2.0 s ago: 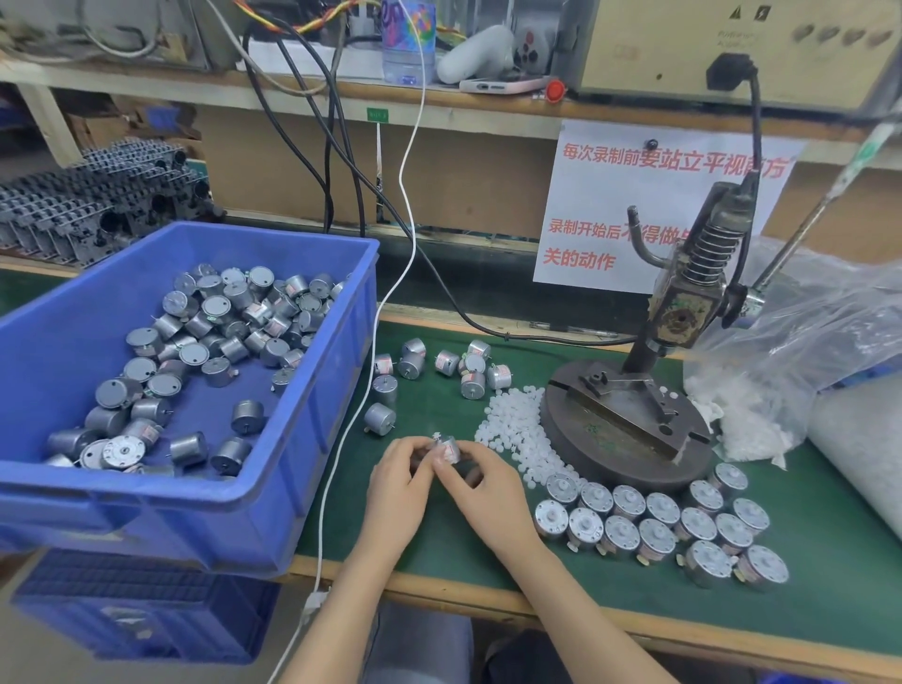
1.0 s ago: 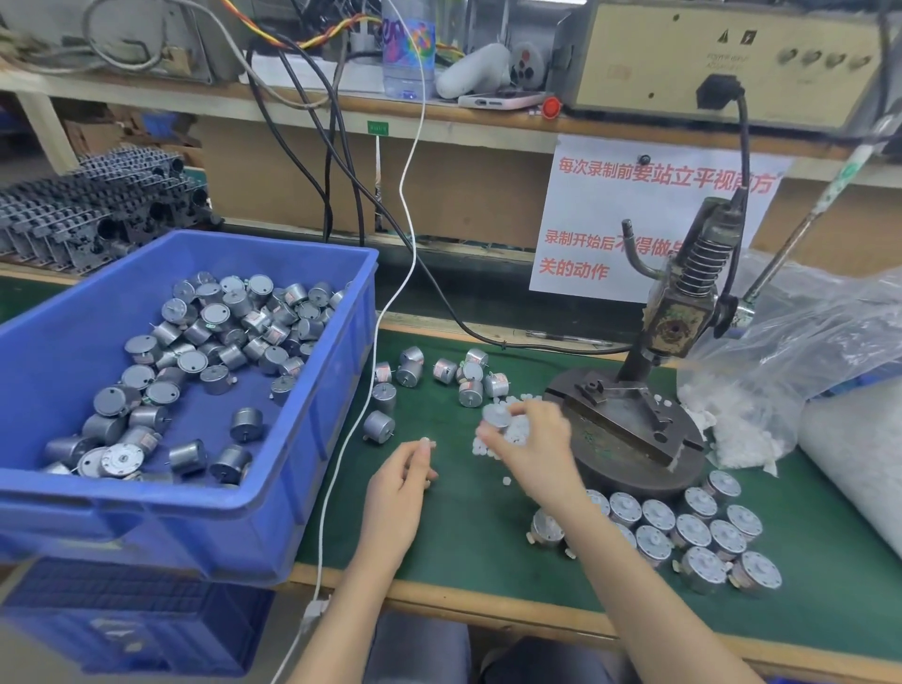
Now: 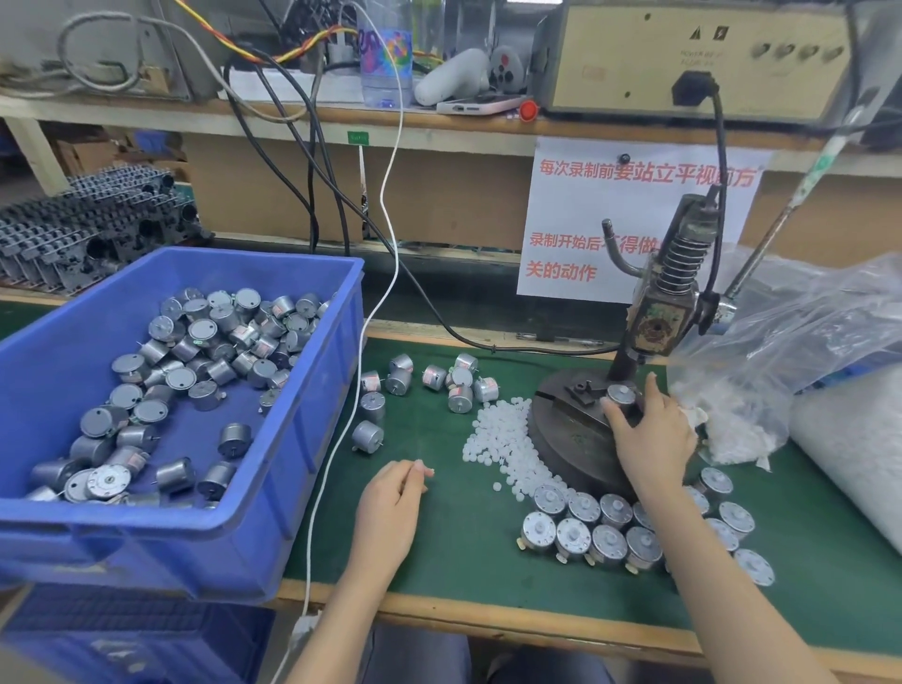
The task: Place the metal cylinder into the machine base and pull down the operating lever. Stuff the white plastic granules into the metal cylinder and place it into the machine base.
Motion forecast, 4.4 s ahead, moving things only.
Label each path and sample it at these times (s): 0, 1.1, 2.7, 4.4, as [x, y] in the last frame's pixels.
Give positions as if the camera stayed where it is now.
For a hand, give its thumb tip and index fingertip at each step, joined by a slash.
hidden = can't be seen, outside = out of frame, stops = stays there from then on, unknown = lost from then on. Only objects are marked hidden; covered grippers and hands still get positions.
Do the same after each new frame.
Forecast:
silver metal cylinder: [620, 399] [630, 403] [677, 583] [670, 568]
metal press lever with green tape: [789, 209] [819, 284] [756, 252] [756, 252]
left hand: [413, 463]/[434, 476] [502, 478]/[497, 477] [492, 473]/[495, 475] [432, 477]/[434, 447]
right hand: [608, 397]/[654, 376] [727, 283]/[730, 299] [656, 599]/[662, 561] [376, 442]/[388, 416]

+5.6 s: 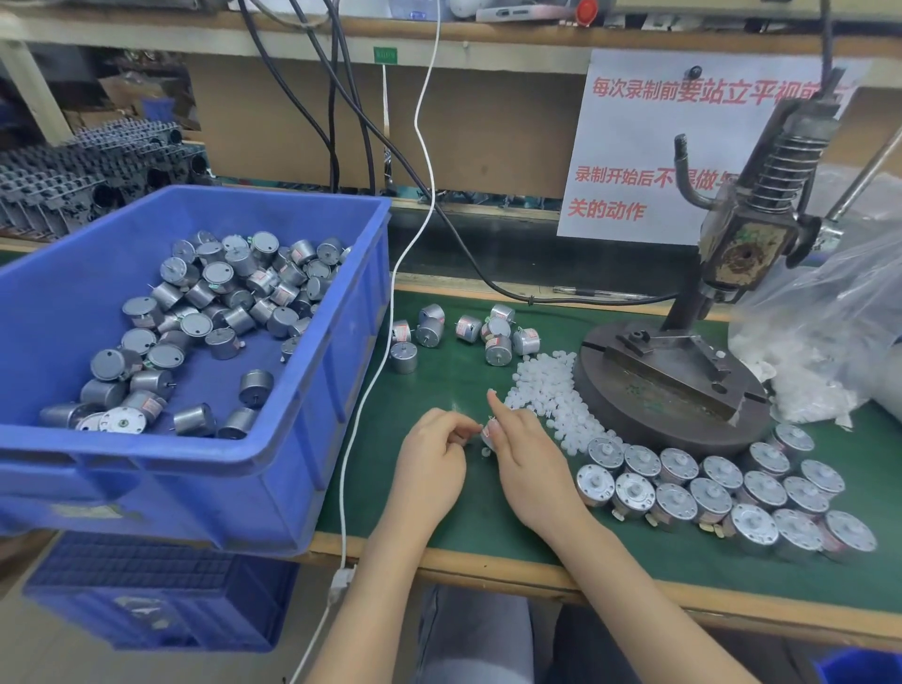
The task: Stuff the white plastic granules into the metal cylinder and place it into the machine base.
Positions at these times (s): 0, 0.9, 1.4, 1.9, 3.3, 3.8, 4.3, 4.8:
silver metal cylinder: [490, 434] [477, 431] [477, 427] [504, 427] [699, 347] stops
metal press lever with green tape: [867, 172] [867, 172] [867, 172] [867, 172] [867, 172] [867, 172] outside outside
left hand: [439, 442]/[473, 428] [441, 443]/[473, 428] [440, 444]/[471, 431] [479, 443]/[494, 422] [484, 434]/[493, 431] [481, 435]/[495, 439] stops
right hand: [488, 418]/[484, 379] [470, 434]/[472, 388] [470, 427]/[470, 388] [480, 430]/[497, 406] [660, 345]/[698, 325] [818, 294]/[834, 271] [883, 182]/[890, 191] [847, 199]/[873, 210]

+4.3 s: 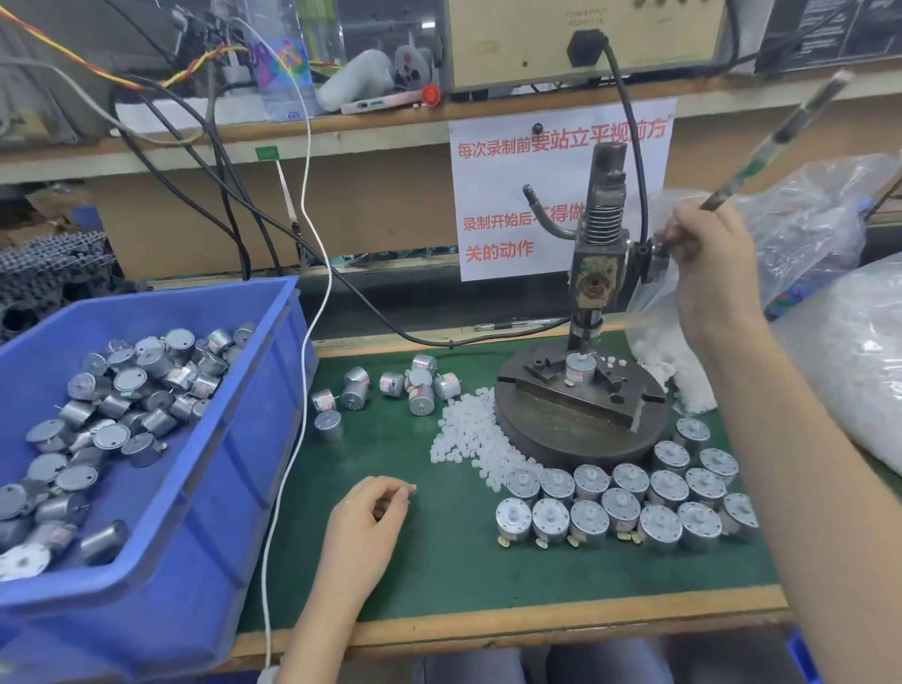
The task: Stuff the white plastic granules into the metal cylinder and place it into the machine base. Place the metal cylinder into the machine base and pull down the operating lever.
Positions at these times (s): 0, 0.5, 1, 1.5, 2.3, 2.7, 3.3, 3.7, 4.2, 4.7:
silver metal cylinder: [579, 369] [579, 369] [583, 365] [605, 426] [582, 553] stops
silver metal cylinder: [421, 401] [421, 401] [421, 401] [421, 401] [421, 401] [421, 401] [418, 397] [417, 402] [428, 411] [433, 421]
metal press lever with green tape: [761, 158] [751, 188] [696, 141] stops
left hand: [403, 491]/[419, 496] [402, 492]/[420, 498] [403, 491]/[421, 498] [402, 492]/[420, 500] [405, 494]/[420, 500] [428, 469]/[424, 446] [442, 448]/[435, 446] [435, 452]/[425, 459] [436, 454]/[430, 459] [414, 464]/[412, 471]
right hand: [672, 207]/[679, 214] [656, 223]/[671, 231] [564, 368]/[583, 343] [571, 432]/[591, 410] [556, 594]/[564, 521] [537, 539]/[547, 484] [411, 395]/[411, 367] [414, 402]/[413, 389] [423, 413]/[429, 396] [415, 418]/[419, 395]

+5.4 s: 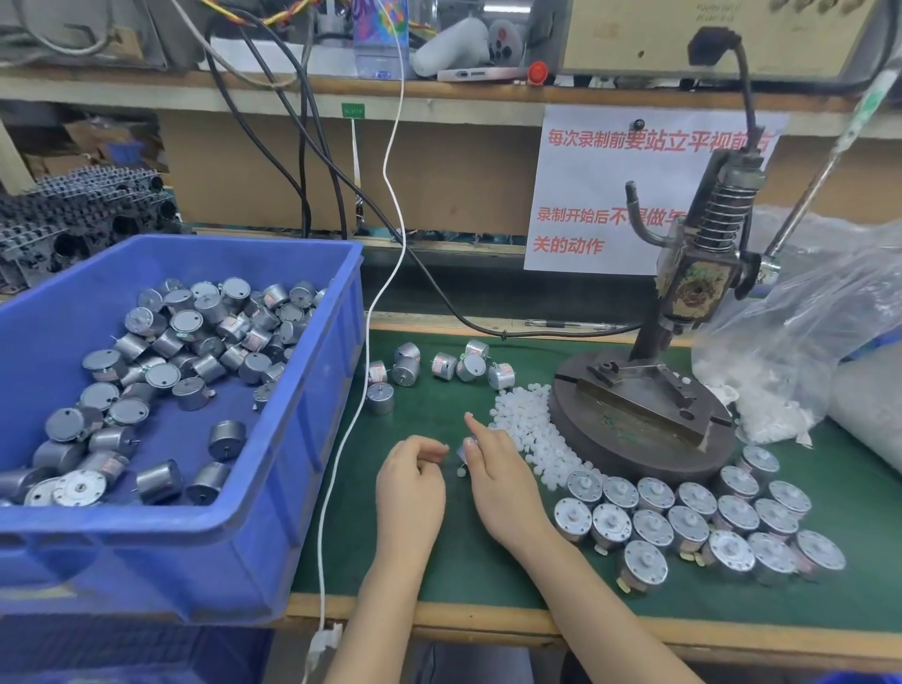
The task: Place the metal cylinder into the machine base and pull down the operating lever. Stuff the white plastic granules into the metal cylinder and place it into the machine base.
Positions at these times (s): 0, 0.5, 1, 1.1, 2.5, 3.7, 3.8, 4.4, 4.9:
silver metal cylinder: [467, 451] [463, 455] hidden hidden [479, 423] [654, 378] [654, 378] [654, 378] [647, 376]
metal press lever with green tape: [832, 159] [832, 159] [832, 159] [832, 159] [832, 159] [839, 148] [842, 143] [865, 209] [833, 160]
left hand: [420, 467]/[445, 451] [419, 468]/[443, 452] [426, 467]/[445, 453] [426, 467]/[442, 454] [466, 453]/[466, 404] [507, 431]/[506, 405] [514, 435]/[509, 411] [514, 442]/[505, 430] [513, 452]/[509, 442]
right hand: [466, 434]/[462, 404] [461, 438]/[462, 404] [439, 457]/[444, 406] [437, 459]/[439, 407] [462, 432]/[471, 388] [756, 263]/[754, 236] [768, 219]/[780, 207] [748, 292]/[776, 252] [640, 371]/[651, 356]

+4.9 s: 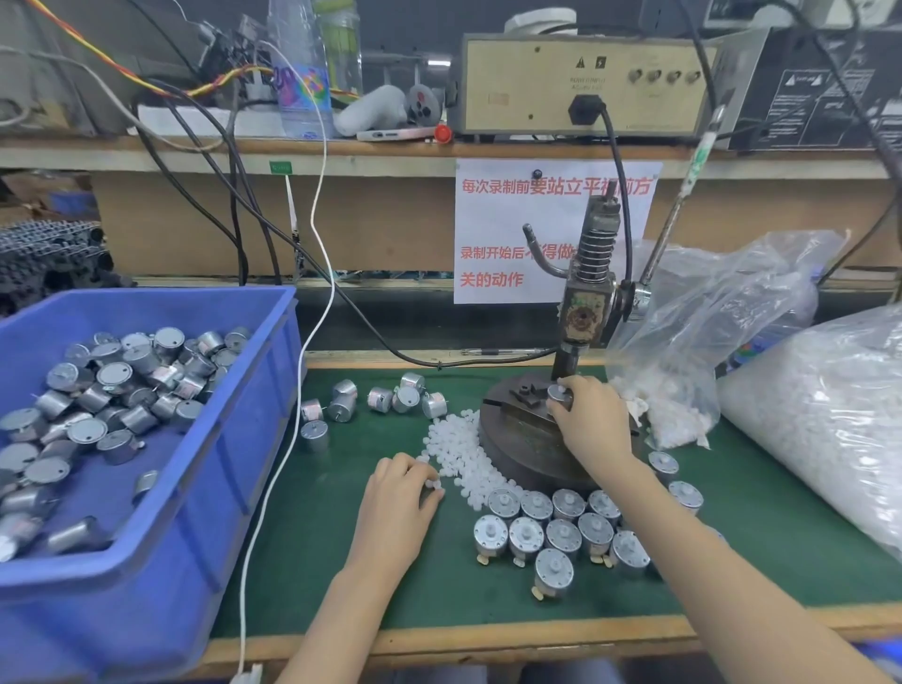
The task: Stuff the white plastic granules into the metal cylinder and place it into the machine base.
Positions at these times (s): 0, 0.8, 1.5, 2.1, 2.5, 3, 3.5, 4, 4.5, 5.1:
silver metal cylinder: [560, 395] [536, 551] [545, 563] [553, 573] stops
silver metal cylinder: [434, 405] [434, 405] [434, 405] [430, 407] [409, 414] [397, 487] [396, 494] [385, 501] [387, 498] [389, 493]
left hand: [441, 477]/[438, 468] [447, 491]/[448, 482] [397, 500]/[388, 500] [395, 502]/[390, 509] [372, 486]/[376, 494] [361, 483]/[369, 492] stops
right hand: [554, 391]/[564, 376] [489, 644]/[493, 576] [393, 431]/[397, 410] [433, 413]/[435, 391] [390, 422]/[403, 397] [389, 479]/[385, 455] [394, 480]/[387, 449] [384, 483]/[379, 449] [374, 492]/[373, 449] [365, 500]/[365, 460]

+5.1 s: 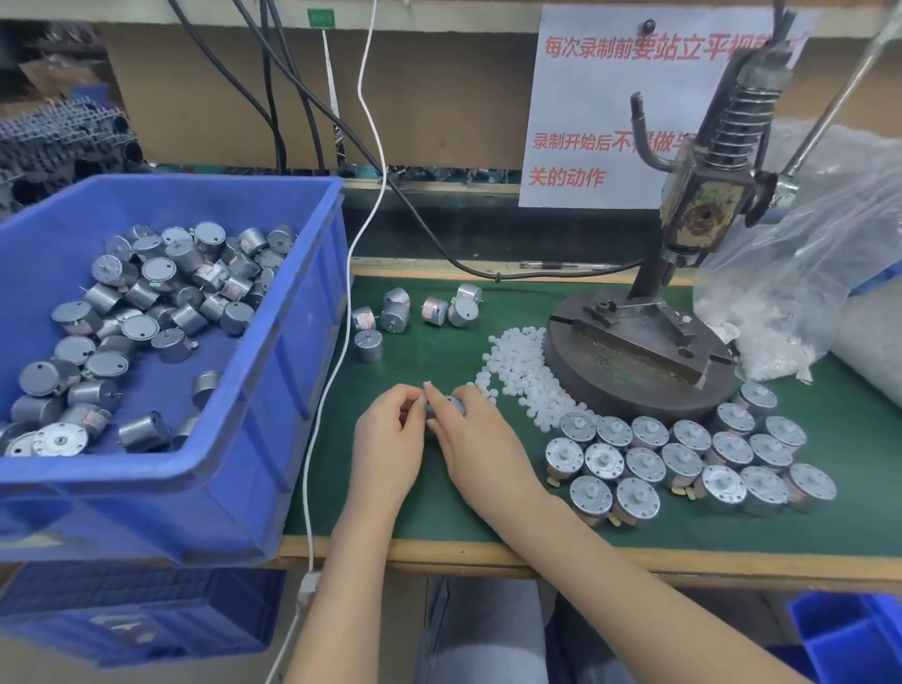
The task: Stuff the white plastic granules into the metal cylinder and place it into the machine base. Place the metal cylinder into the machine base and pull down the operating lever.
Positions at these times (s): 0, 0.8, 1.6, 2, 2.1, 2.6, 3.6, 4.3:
silver metal cylinder: [452, 408] [528, 330] [654, 317] [650, 314] [650, 314] [650, 314] [648, 314] [704, 495]
metal press lever with green tape: [840, 99] [840, 99] [840, 99] [840, 99] [840, 99] outside outside outside
left hand: [418, 397]/[431, 404] [435, 403]/[432, 411] [498, 381]/[486, 368] [496, 387]/[488, 385] [496, 391]/[489, 390] [497, 392]/[492, 394] [501, 384]/[498, 387] [505, 383]/[500, 380]
right hand: [427, 413]/[425, 372] [498, 327]/[518, 315] [634, 320]/[652, 297] [683, 295]/[711, 256] [761, 258]/[795, 214] [809, 108]/[828, 85] [626, 313]/[644, 293] [672, 493]/[673, 458]

